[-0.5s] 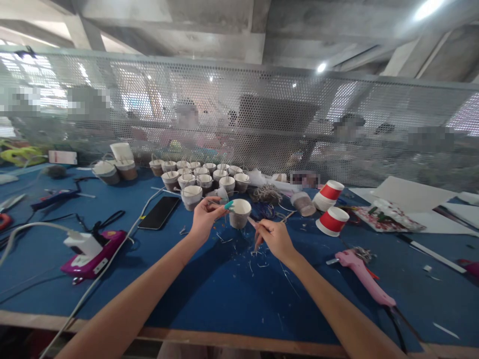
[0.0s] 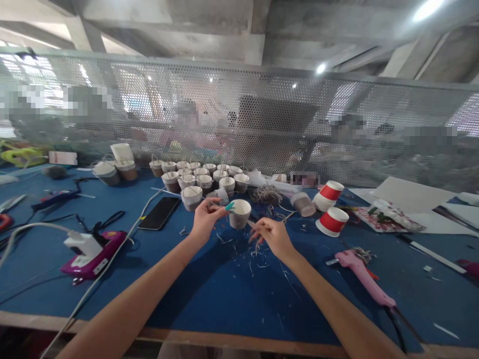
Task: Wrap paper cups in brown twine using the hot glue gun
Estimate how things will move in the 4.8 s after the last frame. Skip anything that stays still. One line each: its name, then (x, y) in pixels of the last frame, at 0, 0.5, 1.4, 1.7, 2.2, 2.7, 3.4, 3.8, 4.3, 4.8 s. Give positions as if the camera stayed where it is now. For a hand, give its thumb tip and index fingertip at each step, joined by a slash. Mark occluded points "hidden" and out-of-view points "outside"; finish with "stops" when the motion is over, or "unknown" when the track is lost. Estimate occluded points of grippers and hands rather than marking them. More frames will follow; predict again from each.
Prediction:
pink hot glue gun: (362, 274) (362, 274) (362, 274) (362, 274) (362, 274) (362, 274) (362, 274) (367, 263) (288, 228) (247, 230)
thin wooden stick: (254, 225) (257, 223) (258, 222) (254, 227) (259, 222) (259, 221) (281, 220) stops
right hand: (253, 222)/(254, 234) (255, 219)/(260, 238) (255, 220)/(260, 239) (252, 224)/(254, 221) (258, 220)/(259, 230) (258, 220)/(260, 235) (323, 245)/(356, 239) (362, 266)/(373, 272) (282, 234)/(281, 242) (249, 235)/(253, 242)

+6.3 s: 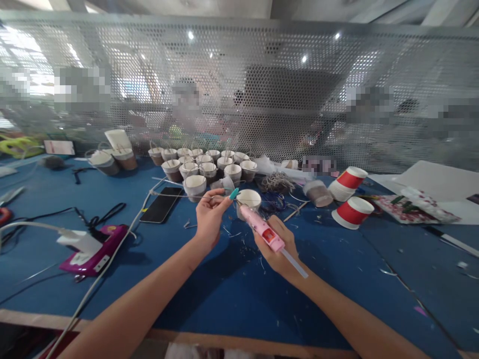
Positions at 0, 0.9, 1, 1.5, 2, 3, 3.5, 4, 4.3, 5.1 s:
twine-wrapped paper cup: (249, 203) (249, 203) (249, 203) (249, 203) (249, 203) (249, 203) (302, 215) (255, 202) (252, 205) (254, 208)
pink hot glue gun: (263, 228) (265, 228) (265, 228) (265, 229) (265, 227) (330, 254) (342, 268) stops
left hand: (232, 197)/(224, 192) (231, 195)/(223, 192) (231, 195)/(222, 192) (231, 195)/(223, 192) (231, 194)/(222, 192) (230, 192)/(221, 190) (226, 189)/(219, 188) (224, 188)/(217, 187) (226, 189)/(219, 187) (229, 193)/(222, 188)
right hand: (259, 230)/(267, 239) (260, 230)/(267, 237) (260, 230)/(267, 237) (261, 230)/(267, 239) (263, 230)/(269, 238) (329, 253)/(336, 247) (290, 208)/(306, 205) (254, 213)/(262, 187) (260, 211)/(262, 193) (258, 215)/(260, 221)

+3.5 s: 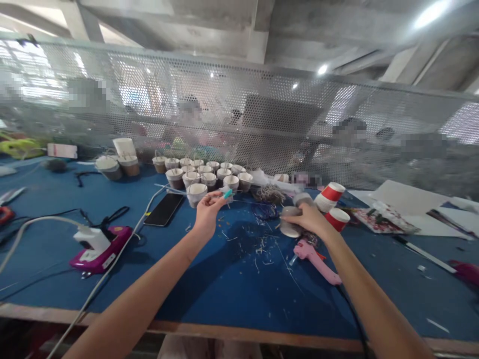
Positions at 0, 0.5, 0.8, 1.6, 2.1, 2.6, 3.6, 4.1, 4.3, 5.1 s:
twine-wrapped paper cup: (290, 221) (251, 209) (250, 208) stops
left hand: (227, 195)/(220, 194) (225, 194)/(218, 194) (226, 196)/(219, 194) (229, 199)/(223, 195) (228, 197)/(223, 194) (228, 198)/(223, 195) (235, 201)/(230, 198) (233, 201)/(230, 197) (234, 202)/(230, 198) (229, 199)/(227, 199)
right hand: (280, 215)/(294, 213) (249, 219)/(256, 196) (255, 215)/(257, 200) (253, 219)/(255, 224) (253, 218)/(256, 226) (256, 217)/(256, 224) (239, 207)/(243, 210) (238, 203)/(245, 211) (240, 197)/(245, 208) (243, 208)/(239, 217)

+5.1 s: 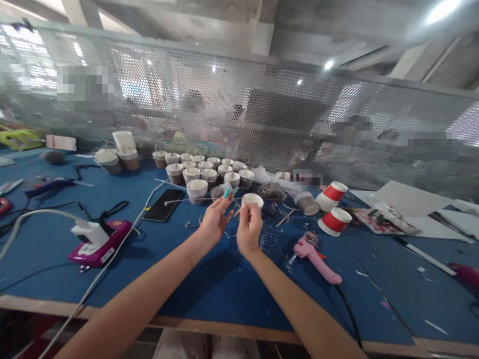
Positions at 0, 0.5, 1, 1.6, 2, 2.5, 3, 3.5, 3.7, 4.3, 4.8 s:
right hand: (245, 205)/(240, 215) (239, 208)/(235, 216) (243, 197)/(245, 208) (247, 195)/(254, 203) (242, 197)/(242, 208) (235, 206)/(233, 215) (241, 193)/(246, 202) (242, 194)/(251, 199) (241, 192)/(245, 198) (239, 209)/(237, 215) (244, 208)/(239, 214)

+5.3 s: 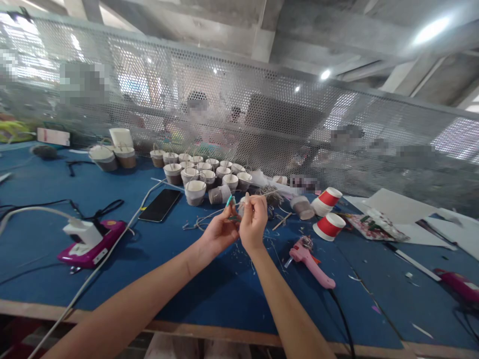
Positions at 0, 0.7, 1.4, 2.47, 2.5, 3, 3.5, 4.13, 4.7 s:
right hand: (250, 200)/(245, 210) (247, 198)/(245, 208) (246, 202)/(254, 208) (246, 202)/(245, 205) (246, 202)/(245, 206) (242, 205)/(237, 212) (244, 191)/(241, 205) (250, 204)/(256, 209) (247, 201)/(244, 207)

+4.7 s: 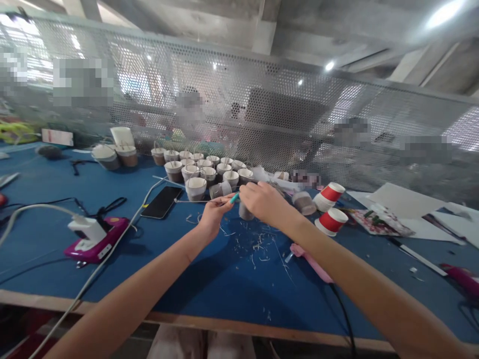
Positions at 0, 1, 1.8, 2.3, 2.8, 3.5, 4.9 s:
strand of brown twine: (232, 200) (229, 193) (234, 193) (245, 189) (251, 183) (246, 168) (241, 176)
left hand: (239, 202)/(232, 204) (226, 196)/(225, 196) (229, 196)/(233, 191) (248, 194)/(252, 192) (228, 163)/(237, 149) (233, 144)/(233, 140) (238, 150)/(240, 143)
right hand: (246, 197)/(244, 202) (239, 191)/(234, 198) (243, 189)/(237, 198) (244, 170)/(245, 183) (251, 173)/(255, 185) (251, 166)/(254, 178) (236, 185)/(243, 188)

